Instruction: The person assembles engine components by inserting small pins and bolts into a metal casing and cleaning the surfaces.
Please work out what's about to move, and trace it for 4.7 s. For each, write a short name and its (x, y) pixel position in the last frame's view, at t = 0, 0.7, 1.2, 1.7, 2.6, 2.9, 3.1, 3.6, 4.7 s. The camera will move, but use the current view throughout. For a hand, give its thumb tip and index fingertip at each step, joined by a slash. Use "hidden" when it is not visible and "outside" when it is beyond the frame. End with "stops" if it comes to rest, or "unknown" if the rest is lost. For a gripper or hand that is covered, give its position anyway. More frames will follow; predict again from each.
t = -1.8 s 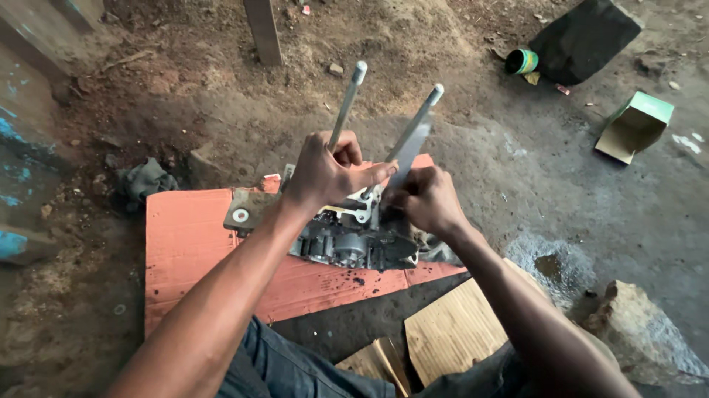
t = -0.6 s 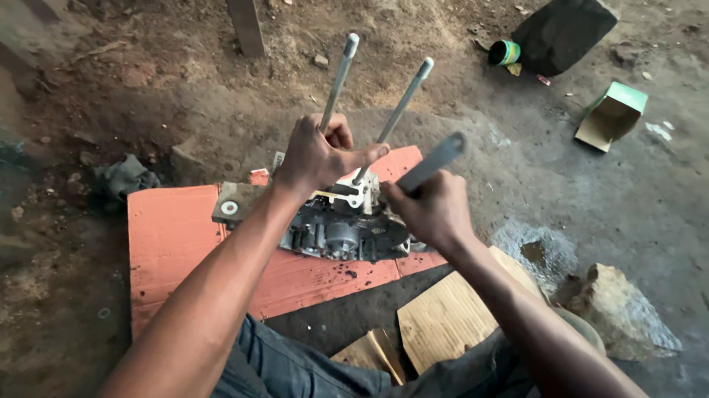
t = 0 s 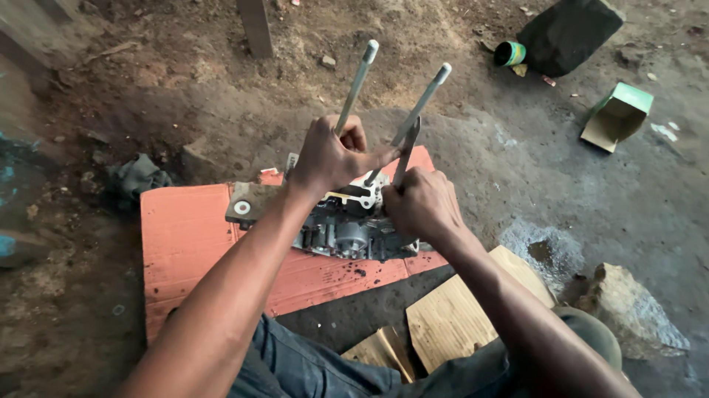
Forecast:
flat metal scraper blade: (404, 158) (411, 160) (411, 157) (420, 176) (444, 161) (437, 177) (433, 194) (405, 205) hidden
right hand: (391, 189)/(402, 202) (391, 188)/(398, 208) (392, 188)/(397, 205) (396, 193)/(397, 207) (421, 163)/(419, 167) (428, 191)/(409, 174) (446, 195)/(420, 192) (419, 209)/(419, 204) (412, 206)/(411, 212)

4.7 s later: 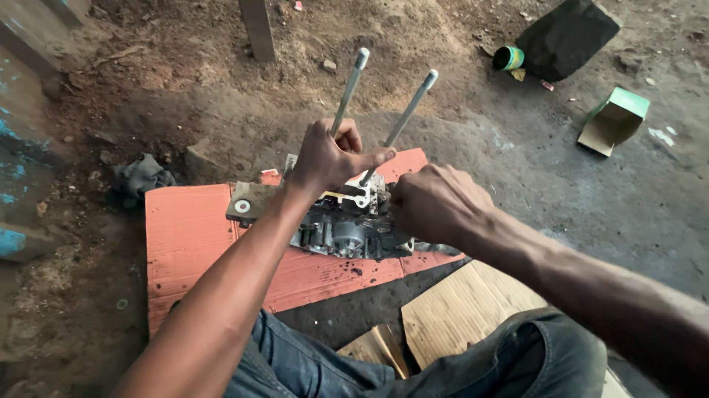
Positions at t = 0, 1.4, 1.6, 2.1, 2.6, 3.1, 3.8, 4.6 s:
metal engine casing with two long studs: (341, 217) (337, 223) (336, 221) (336, 220) (332, 222) (329, 220) (327, 226) (327, 227)
left hand: (387, 156)/(350, 160) (387, 164)/(350, 166) (386, 161)/(350, 164) (386, 162)/(350, 164) (384, 158)/(351, 160) (384, 157)/(348, 162) (381, 161)/(349, 165) (383, 177)/(337, 177)
right hand: (401, 210)/(401, 216) (398, 213)/(406, 214) (397, 210)/(405, 216) (396, 216)/(398, 213) stops

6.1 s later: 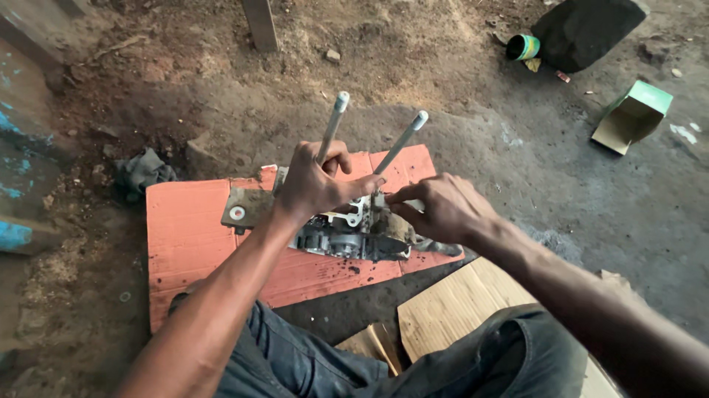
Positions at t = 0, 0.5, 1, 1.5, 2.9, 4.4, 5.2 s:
metal engine casing with two long studs: (336, 224) (336, 223) (337, 220) (340, 220) (343, 218) (321, 229) (315, 222)
flat metal scraper blade: (408, 205) (406, 196) (403, 196) (408, 200) (404, 194) hidden (373, 209)
left hand: (376, 181)/(338, 176) (372, 165)/(338, 167) (372, 156)/(341, 159) (368, 153)/(339, 159) (370, 149)/(341, 154) (358, 146)/(340, 152) (371, 153)/(337, 158)
right hand: (401, 210)/(394, 201) (393, 199)/(388, 193) (393, 202)/(387, 193) (402, 211)/(387, 204) (399, 203)/(387, 198) (356, 211)/(357, 206) (386, 217)/(391, 215)

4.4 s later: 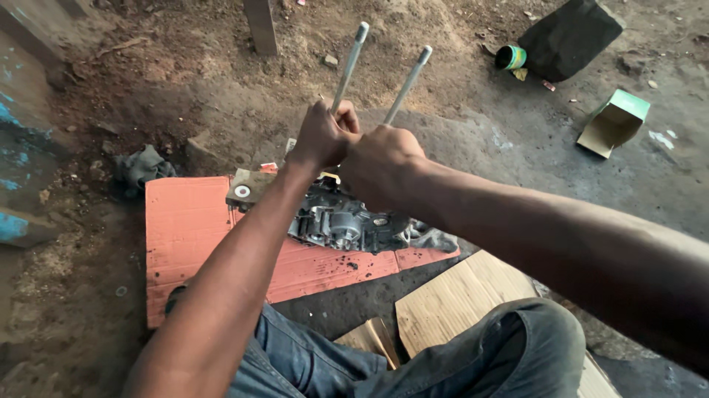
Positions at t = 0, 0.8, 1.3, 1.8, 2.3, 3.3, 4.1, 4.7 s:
flat metal scraper blade: hidden (388, 184) (387, 186) (385, 188) (380, 179) hidden (446, 201) (426, 201)
left hand: (371, 128)/(354, 134) (385, 132)/(351, 139) (384, 132)/(352, 138) (386, 133)/(349, 139) (387, 134)/(354, 140) (385, 142)/(347, 146) stops
right hand: (372, 185)/(371, 183) (401, 189)/(405, 189) (403, 197)/(405, 198) (413, 194)/(405, 194) (394, 186)/(400, 189) (394, 188)/(398, 184) (431, 203)/(429, 195) (417, 213)/(409, 204)

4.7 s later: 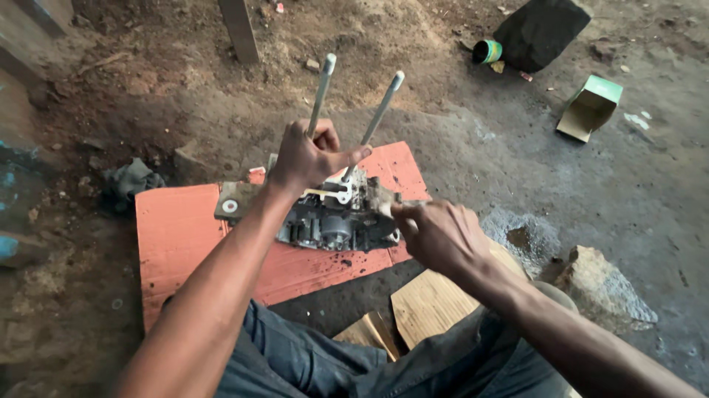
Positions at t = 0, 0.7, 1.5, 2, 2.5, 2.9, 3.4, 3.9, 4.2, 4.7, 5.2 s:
metal engine casing with two long studs: (327, 210) (324, 208) (330, 205) (340, 182) (337, 183) (343, 180) stops
flat metal scraper blade: (410, 207) (395, 206) (404, 220) (383, 210) (368, 202) (391, 189) (373, 197) (376, 198) (379, 192) (382, 163) (383, 157)
left hand: (365, 154)/(330, 157) (365, 152)/(331, 157) (397, 168)/(362, 153) (374, 131)/(343, 88) (371, 125)/(343, 81) (372, 123)/(342, 86) (369, 123)/(344, 84) (373, 122)/(338, 73) (375, 123)/(323, 63) (374, 130)/(318, 65) (375, 128)/(344, 87)
right hand: (402, 220)/(394, 210) (401, 220)/(391, 212) (393, 222)/(384, 203) (377, 218)/(370, 199) (362, 203)/(358, 185) (381, 184)/(384, 172) (370, 196)/(373, 180) (369, 201)/(367, 187) (375, 197)/(370, 184) (408, 172)/(389, 165) (400, 165)/(402, 160)

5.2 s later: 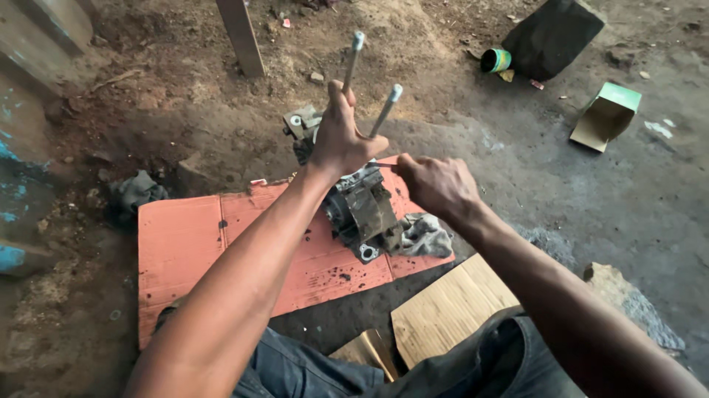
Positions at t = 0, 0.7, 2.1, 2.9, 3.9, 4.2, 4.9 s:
flat metal scraper blade: (388, 165) (387, 186) (373, 206) (369, 216) (392, 224) (383, 211) (380, 224)
left hand: (379, 135)/(349, 95) (381, 134)/(351, 101) (378, 135)/(351, 100) (389, 135)/(350, 78) (384, 139)/(354, 92) (382, 136)/(362, 97) (385, 139)/(345, 83)
right hand: (405, 172)/(407, 168) (392, 199)/(385, 188) (378, 227)/(372, 207) (373, 238)/(372, 216) (383, 225)/(384, 215) (381, 217)/(381, 206) (377, 226)/(376, 213)

